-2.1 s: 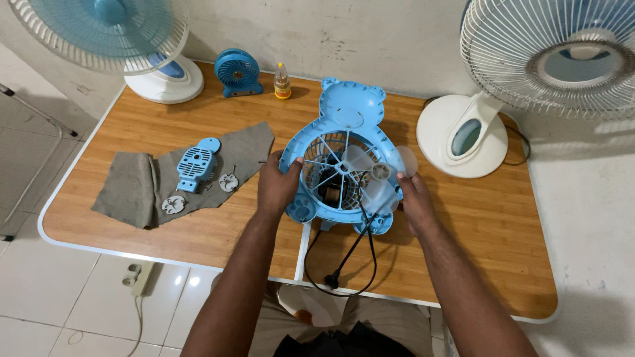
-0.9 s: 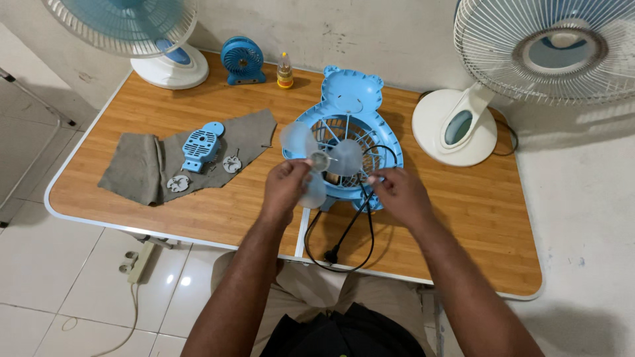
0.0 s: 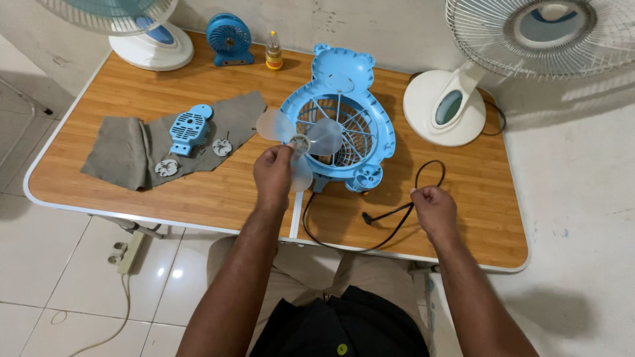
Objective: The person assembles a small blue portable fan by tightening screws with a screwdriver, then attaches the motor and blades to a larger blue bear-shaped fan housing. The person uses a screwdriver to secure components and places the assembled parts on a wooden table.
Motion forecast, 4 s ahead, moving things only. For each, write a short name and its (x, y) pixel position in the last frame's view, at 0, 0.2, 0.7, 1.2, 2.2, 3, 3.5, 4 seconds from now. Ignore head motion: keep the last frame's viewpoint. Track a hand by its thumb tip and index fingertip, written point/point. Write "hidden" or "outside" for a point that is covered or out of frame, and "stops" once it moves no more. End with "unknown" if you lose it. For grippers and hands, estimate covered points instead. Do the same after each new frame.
translucent three-blade fan propeller: (299, 145) (295, 143) (289, 139) (305, 141) (318, 144) (365, 174) (381, 180) (391, 189)
blue bear-shaped spoked front grille: (337, 127) (337, 127) (337, 127) (339, 124) (433, 166) (439, 189) (453, 196) (459, 194)
left hand: (288, 144)/(293, 151) (284, 144)/(288, 149) (280, 141)/(284, 146) (295, 141)/(299, 147) (310, 146)/(312, 148) (357, 174)/(355, 175) (374, 177)/(373, 179) (383, 188)/(384, 190)
right hand: (412, 190)/(414, 198) (401, 197)/(405, 202) (373, 178)/(396, 155) (353, 181)/(366, 151) (437, 227)/(450, 209) (442, 245)/(454, 233) (457, 246)/(490, 235) (420, 212)/(415, 199)

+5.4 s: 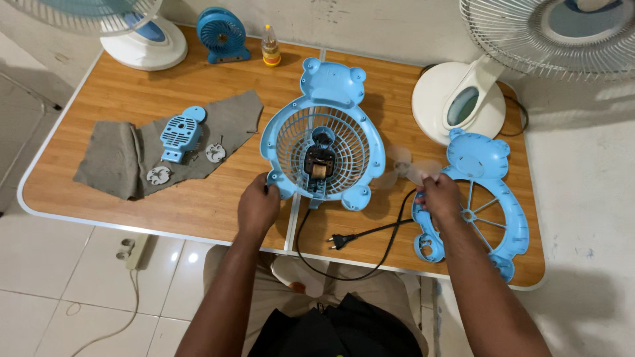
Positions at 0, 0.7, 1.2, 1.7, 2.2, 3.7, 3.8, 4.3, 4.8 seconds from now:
translucent three-blade fan propeller: (403, 169) (419, 135) (417, 157) (406, 163) (401, 160) hidden (413, 179) stops
blue bear-shaped fan housing with motor: (322, 144) (318, 161) stops
blue slotted motor cover: (182, 133) (182, 133) (182, 133) (182, 133) (182, 133) (182, 133) (182, 133) (190, 138) (201, 127)
left hand: (272, 183)/(271, 176) (269, 197)/(260, 190) (266, 194)/(261, 190) (254, 182)/(253, 180) (252, 182)/(253, 179) (226, 172)/(211, 164) (212, 164)/(191, 155) (200, 161)/(173, 151) (214, 157)/(183, 143)
right hand: (424, 175)/(423, 182) (439, 162)/(437, 161) (436, 173)/(432, 174) (429, 173)/(447, 171) (402, 171)/(406, 150) (372, 163)/(376, 149) (344, 174)/(344, 160) (312, 196)/(314, 183) (311, 194)/(313, 182)

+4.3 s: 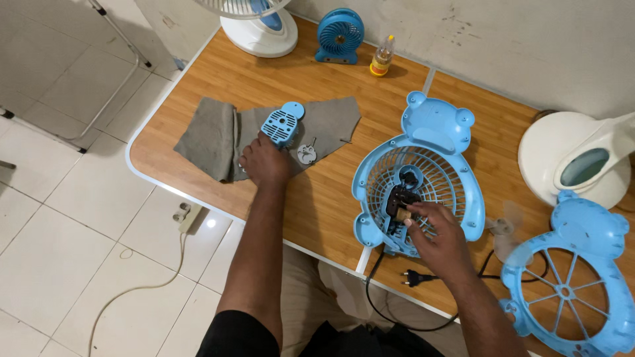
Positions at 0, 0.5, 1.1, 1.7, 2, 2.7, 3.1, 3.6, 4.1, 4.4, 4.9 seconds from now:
blue slotted motor cover: (281, 125) (307, 123) (416, 184) (461, 193) (432, 202) (410, 203) (406, 199) stops
left hand: (284, 150)/(261, 134) (310, 156)/(284, 135) (408, 227)/(386, 191) (388, 203)/(364, 176) (372, 211)/(345, 179) (373, 220)/(345, 186) (376, 222)/(345, 189) (388, 261)/(369, 201) (387, 263)/(365, 204) stops
right hand: (407, 223)/(411, 208) (408, 221)/(411, 208) (434, 226)/(450, 196) (470, 210)/(472, 194) (444, 212)/(439, 198) (426, 210)/(425, 192) (415, 212)/(432, 186) (393, 217)/(424, 175) stops

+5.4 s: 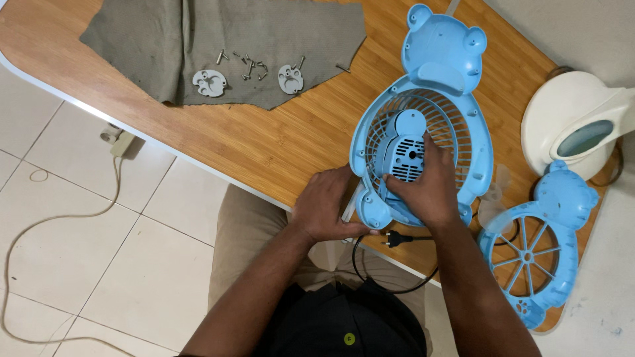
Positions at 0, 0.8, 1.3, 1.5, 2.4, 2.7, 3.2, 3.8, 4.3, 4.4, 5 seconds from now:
blue bear-shaped fan housing with motor: (423, 145) (426, 144) (428, 144) (431, 143) (414, 143) (410, 141) (413, 144) (414, 144) (413, 143) (410, 144) (415, 140)
left hand: (376, 235)/(356, 165) (377, 241)/(359, 165) (378, 240)/(360, 167) (378, 240)/(359, 168) (401, 155)/(400, 138) (397, 173)/(398, 138) (400, 177)/(403, 138) (401, 176)/(401, 132) (407, 175)/(400, 129) (406, 176)/(398, 130) (410, 173)/(411, 123)
right hand: (388, 182)/(425, 132) (392, 181)/(431, 132) (396, 181)/(428, 130) (397, 179)/(429, 128) (416, 175)/(423, 143) (416, 175)/(423, 142) (415, 202)/(429, 146) (410, 193)/(437, 137) (414, 148)/(405, 146) (413, 148)/(405, 150) (444, 156)/(437, 140)

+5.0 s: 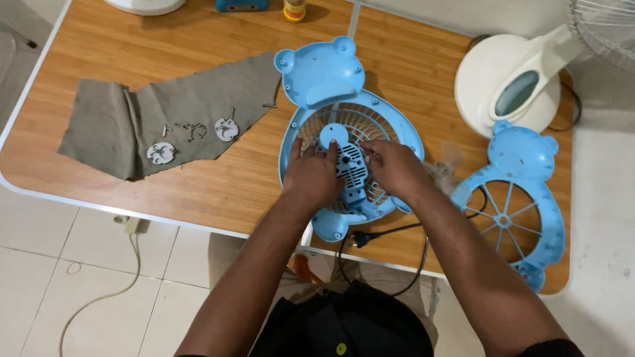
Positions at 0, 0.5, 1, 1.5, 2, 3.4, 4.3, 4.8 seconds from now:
blue bear-shaped fan housing with motor: (350, 151) (348, 152) (339, 156) (342, 150) (350, 162) (343, 162) stops
orange and black screwdriver: hidden hidden (386, 180) (386, 180) hidden (408, 171) (389, 176) (381, 202)
small metal screw: (270, 105) (270, 105) (270, 105) (270, 105) (270, 105) (257, 111) (264, 114) (295, 158)
left hand: (342, 182)/(331, 139) (340, 187)/(335, 144) (331, 187)/(324, 147) (338, 203)/(317, 170) (329, 207)/(319, 177) (254, 126)/(257, 113) (263, 114)/(268, 109) (286, 161)/(294, 150)
right hand: (371, 160)/(363, 147) (380, 193)/(372, 173) (424, 183)/(421, 167) (421, 217)/(422, 206) (402, 217)/(406, 205) (415, 197)/(415, 171) (400, 202)/(399, 179) (396, 226)/(391, 199)

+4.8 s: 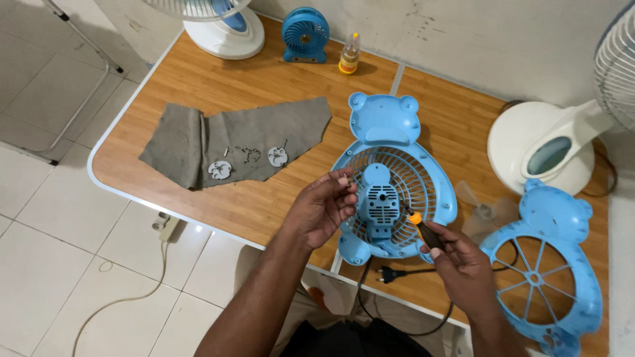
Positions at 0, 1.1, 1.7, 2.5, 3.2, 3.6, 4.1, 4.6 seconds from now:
orange and black screwdriver: (422, 227) (438, 246) (432, 250) (425, 244) (429, 224) (446, 221) (448, 210) (446, 204)
small metal screw: (348, 179) (375, 219) (390, 237) (383, 230) (383, 205) (392, 202) (398, 201) (403, 190)
left hand: (343, 180)/(349, 172) (366, 217)/(374, 213) (383, 236)/(392, 229) (378, 232)/(383, 226) (381, 211)/(379, 205) (388, 208)/(385, 201) (392, 208)/(394, 200) (396, 193)/(399, 189)
right hand: (434, 252)/(431, 226) (472, 255)/(458, 240) (465, 259)/(454, 243) (460, 253)/(450, 239) (460, 231)/(450, 222) (481, 214)/(468, 217) (479, 208)/(467, 207) (470, 207)/(461, 202)

